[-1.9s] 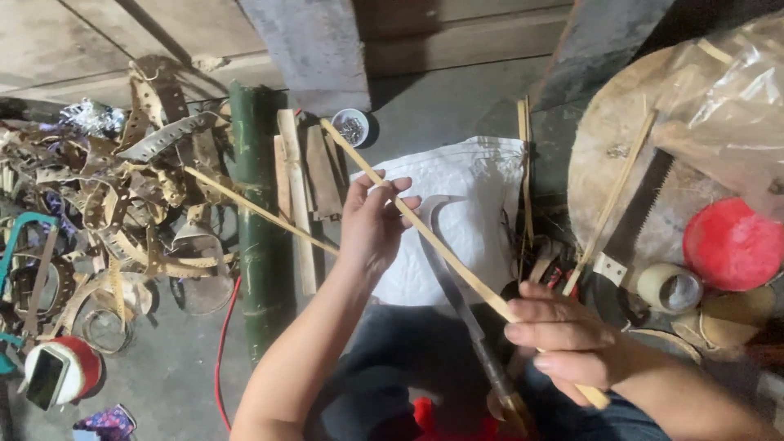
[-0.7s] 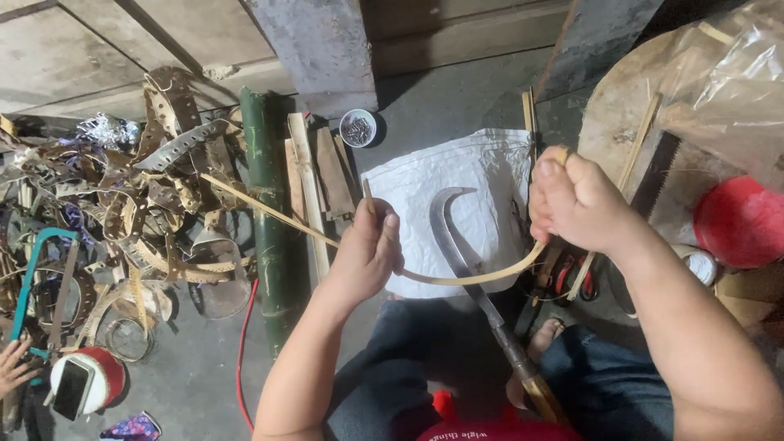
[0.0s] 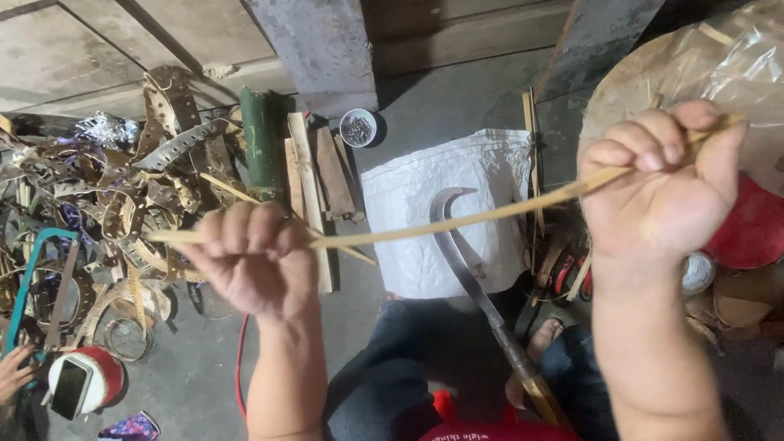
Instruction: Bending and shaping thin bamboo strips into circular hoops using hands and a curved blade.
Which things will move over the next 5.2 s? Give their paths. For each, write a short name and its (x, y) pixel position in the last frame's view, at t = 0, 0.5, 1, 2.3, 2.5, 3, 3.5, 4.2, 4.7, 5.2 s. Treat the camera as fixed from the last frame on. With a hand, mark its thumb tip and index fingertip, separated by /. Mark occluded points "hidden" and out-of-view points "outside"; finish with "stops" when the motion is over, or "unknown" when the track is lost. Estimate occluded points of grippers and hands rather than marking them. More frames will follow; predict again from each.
thin bamboo strip: (443, 225) (478, 295) (472, 330) (444, 277) (440, 279) (435, 239) (432, 263) (440, 256) (449, 269) (449, 232)
left hand: (175, 237)/(222, 265) (345, 290)/(326, 300) (427, 276)/(416, 313) (292, 246)/(360, 286) (323, 210)/(363, 265) (309, 254)/(383, 267) (339, 201)/(377, 256) (337, 196)/(375, 245) (383, 193)/(397, 241) (312, 199)/(358, 228)
right hand: (743, 119)/(708, 126) (689, 160)/(634, 232) (508, 261)/(542, 291) (614, 224)/(529, 259) (579, 211)/(511, 257) (566, 195)/(516, 225) (548, 182)/(492, 234) (549, 174)/(511, 216) (519, 178)/(491, 226) (567, 189)/(531, 202)

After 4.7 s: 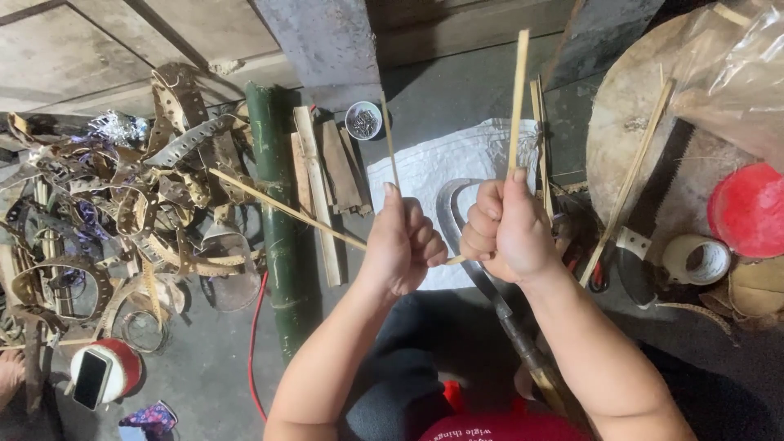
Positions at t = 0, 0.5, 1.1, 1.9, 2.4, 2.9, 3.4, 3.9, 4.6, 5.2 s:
thin bamboo strip: (456, 260) (455, 223) (460, 270) (466, 237) (458, 270) (440, 225) (433, 232) (433, 246) (428, 246) (366, 215)
left hand: (389, 185)/(404, 233) (319, 192)/(365, 220) (396, 186)/(403, 239) (275, 185)/(318, 226) (301, 193)/(329, 239) (320, 210)/(365, 215) (322, 202)/(362, 221) (352, 181)/(376, 222) (344, 191)/(378, 226) (277, 195)/(321, 196)
right hand: (526, 167)/(498, 217) (576, 178)/(539, 191) (535, 177)/(516, 223) (655, 155)/(617, 159) (612, 171)/(581, 216) (626, 162)/(585, 176) (545, 190)/(505, 205) (520, 174)/(483, 205) (523, 177)/(482, 220) (437, 231)/(416, 254)

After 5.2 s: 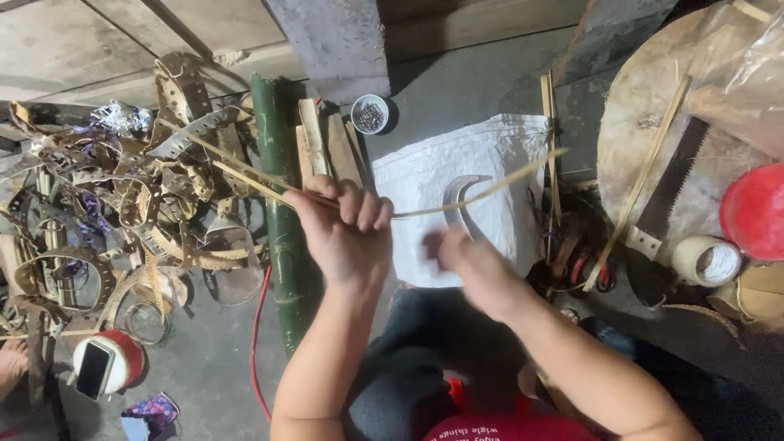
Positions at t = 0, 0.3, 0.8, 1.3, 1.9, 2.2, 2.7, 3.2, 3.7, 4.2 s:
thin bamboo strip: (374, 214) (393, 218) (431, 274) (446, 278) (429, 239) (433, 229) (461, 237) (485, 242) (451, 257) (493, 259)
left hand: (283, 192)/(328, 194) (330, 176)/(366, 188) (376, 192)/(392, 232) (410, 194)/(412, 232) (330, 185)/(357, 184) (255, 202)/(300, 229) (279, 190)/(314, 220) (241, 211)/(274, 195) (324, 220)/(352, 223) (361, 215)/(392, 227)
right hand: (446, 231)/(424, 255) (429, 247)/(427, 231) (433, 276)/(460, 282) (457, 279)/(473, 285) (465, 242)/(478, 247) (585, 186)/(526, 198) (678, 138)/(667, 137) (736, 143)/(709, 182) (414, 251)/(408, 247) (420, 249)/(437, 259)

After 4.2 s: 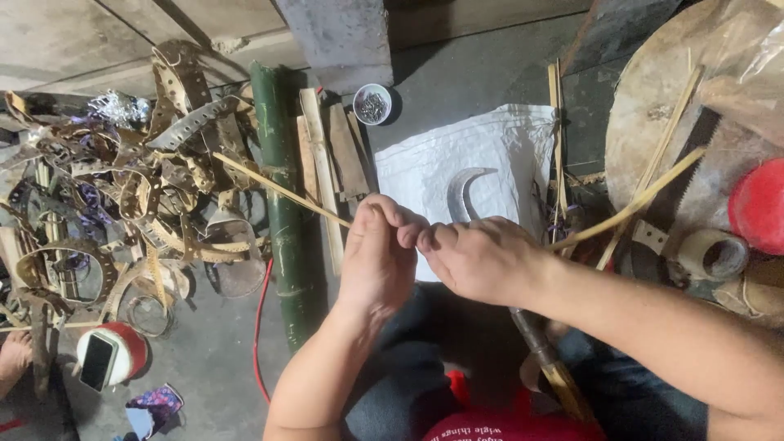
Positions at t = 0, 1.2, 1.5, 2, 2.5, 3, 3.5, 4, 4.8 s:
thin bamboo strip: (502, 254) (523, 215) (525, 206) (532, 211) (422, 252) (471, 274) (504, 291) (434, 238) (426, 255)
left hand: (367, 208)/(399, 221) (371, 192)/(413, 206) (381, 194)/(408, 216) (400, 202)/(422, 229) (194, 203)/(224, 249) (315, 193)/(345, 228) (351, 200)/(362, 233) (512, 255)/(502, 211) (501, 262)/(489, 258)
right hand: (427, 242)/(444, 252) (420, 219)/(441, 227) (445, 219)/(452, 229) (448, 240)/(460, 238) (626, 225)/(568, 207) (631, 141)/(608, 141) (616, 165)/(608, 172) (585, 187)/(582, 187) (564, 160)/(562, 208)

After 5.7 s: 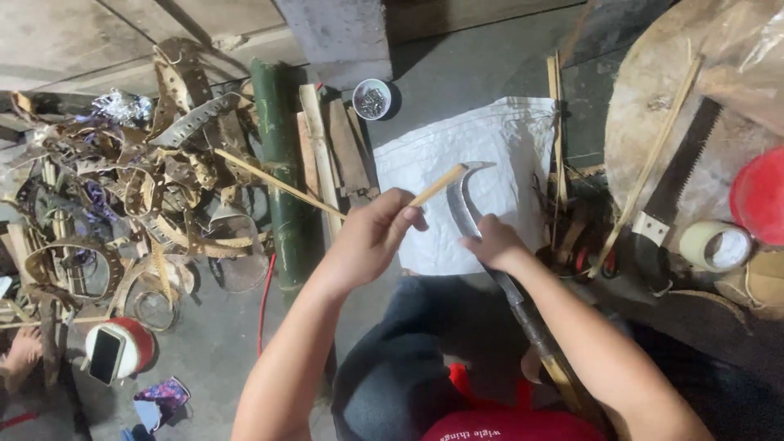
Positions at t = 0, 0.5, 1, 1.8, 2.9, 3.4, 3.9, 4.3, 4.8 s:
thin bamboo strip: (361, 235) (339, 265) (322, 331) (312, 361) (284, 395) (331, 350) (344, 346) (393, 322) (395, 322)
curved sickle knife: (513, 294) (532, 297) (488, 351) (516, 342) (573, 332) (484, 373) (533, 356) (510, 360) (482, 366)
left hand: (413, 206)/(425, 214) (414, 235)/(424, 220) (426, 299)/(413, 319) (390, 325)/(387, 325) (336, 384)/(337, 385) (433, 332)/(450, 338) (424, 328)/(420, 333) (428, 324)/(436, 318) (421, 331)/(419, 337)
right hand: (462, 241)/(482, 231) (499, 279)/(470, 277) (457, 344)/(447, 362) (487, 335)/(485, 353) (569, 335)/(573, 354) (464, 381)/(470, 397) (512, 363)/(489, 327) (495, 369)/(475, 311) (466, 376)/(455, 360)

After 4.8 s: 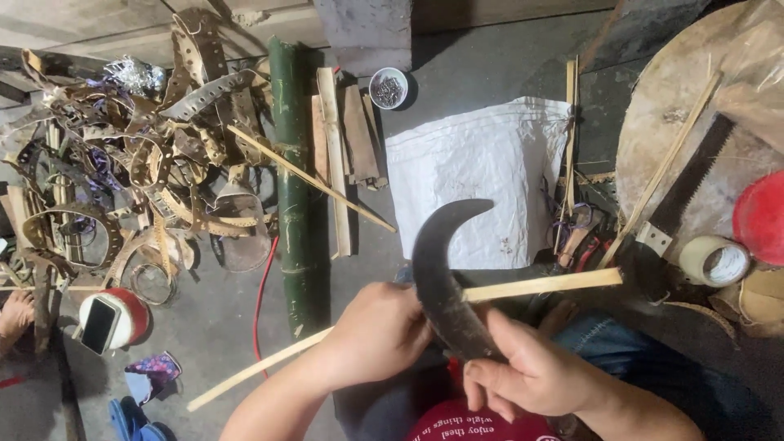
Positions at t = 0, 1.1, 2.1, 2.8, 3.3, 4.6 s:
thin bamboo strip: (404, 307) (391, 347) (400, 320) (329, 251) (351, 255) (294, 264)
curved sickle knife: (484, 358) (483, 392) (489, 357) (513, 285) (493, 302) (554, 286)
left hand: (429, 318)/(427, 323) (424, 352)/(412, 361) (440, 329)/(443, 332) (389, 230)/(400, 220) (421, 238)/(427, 246) (374, 228)/(381, 222)
right hand: (470, 365)/(459, 349) (469, 404)/(475, 413) (474, 365)/(482, 374) (482, 246)/(476, 274) (451, 264)/(455, 299) (527, 238)/(523, 291)

